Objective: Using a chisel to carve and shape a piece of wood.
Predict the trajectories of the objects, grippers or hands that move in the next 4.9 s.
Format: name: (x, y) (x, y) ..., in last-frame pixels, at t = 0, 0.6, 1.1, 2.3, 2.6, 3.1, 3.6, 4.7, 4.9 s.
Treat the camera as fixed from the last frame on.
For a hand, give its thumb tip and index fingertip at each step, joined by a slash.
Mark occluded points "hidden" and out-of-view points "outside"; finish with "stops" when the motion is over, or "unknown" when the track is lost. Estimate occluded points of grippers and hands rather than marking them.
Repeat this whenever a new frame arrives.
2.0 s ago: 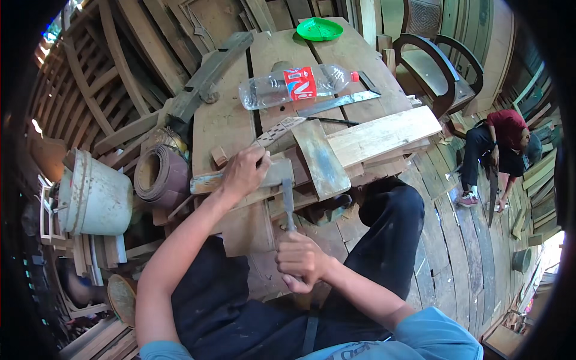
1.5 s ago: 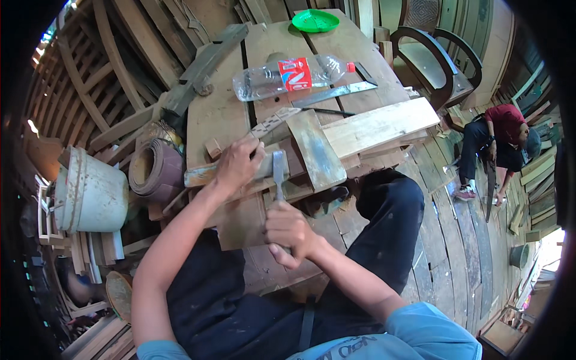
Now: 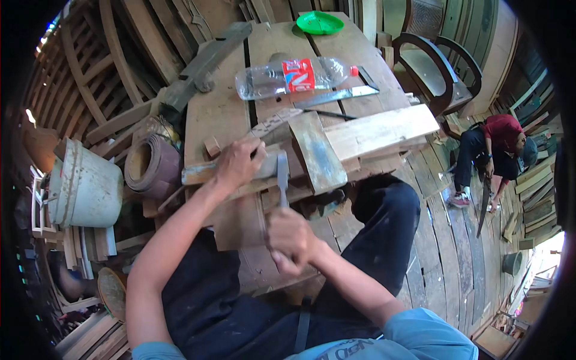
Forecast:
steel chisel with dark handle: (284, 205) (285, 214) (283, 211) (279, 213) (288, 227) (351, 180) (353, 185) stops
left hand: (262, 144)/(255, 148) (262, 145)/(254, 149) (263, 145)/(255, 150) (263, 144)/(255, 148) (261, 141)/(254, 145) (295, 166)/(294, 155) (317, 182)/(310, 184) (306, 177)/(309, 189) (307, 178)/(311, 192)
right hand: (273, 254)/(285, 246) (277, 263)/(287, 254) (276, 265)/(287, 257) (272, 264)/(281, 257) (291, 280)/(294, 271) (389, 185)/(388, 184) (381, 181)/(379, 179) stops

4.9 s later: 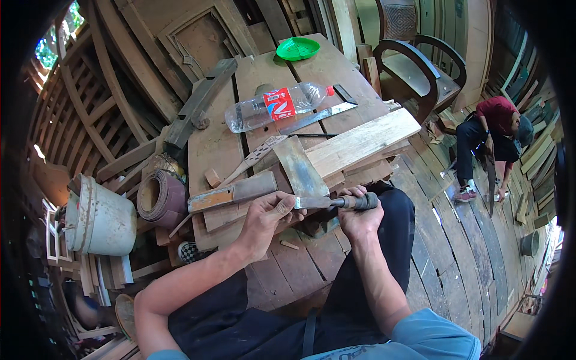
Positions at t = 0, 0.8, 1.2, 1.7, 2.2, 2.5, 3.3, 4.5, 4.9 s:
steel chisel with dark handle: (337, 202) (337, 203) (338, 204) (324, 201) (288, 211) (282, 211) (278, 211) (278, 212) (279, 228)
left hand: (290, 195)/(296, 208) (289, 199)/(300, 205) (289, 202)/(300, 206) (270, 190)/(272, 182) (270, 197)/(265, 169) (275, 198)/(265, 170) (277, 198)/(265, 171) (274, 199)/(262, 171) (272, 200)/(262, 173)
right hand: (372, 193)/(366, 190) (376, 191)/(369, 189) (382, 189)/(373, 189) (391, 195)/(365, 204) (304, 255)/(296, 244) (288, 261)/(285, 250) (283, 263)/(281, 254) (280, 270)/(285, 256) (279, 278)/(285, 262)

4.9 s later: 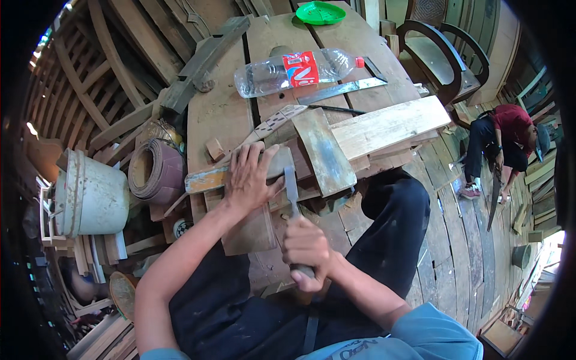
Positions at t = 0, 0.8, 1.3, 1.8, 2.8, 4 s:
steel chisel with dark handle: (296, 216) (295, 195) (297, 211) (293, 200) (298, 213) (294, 202)

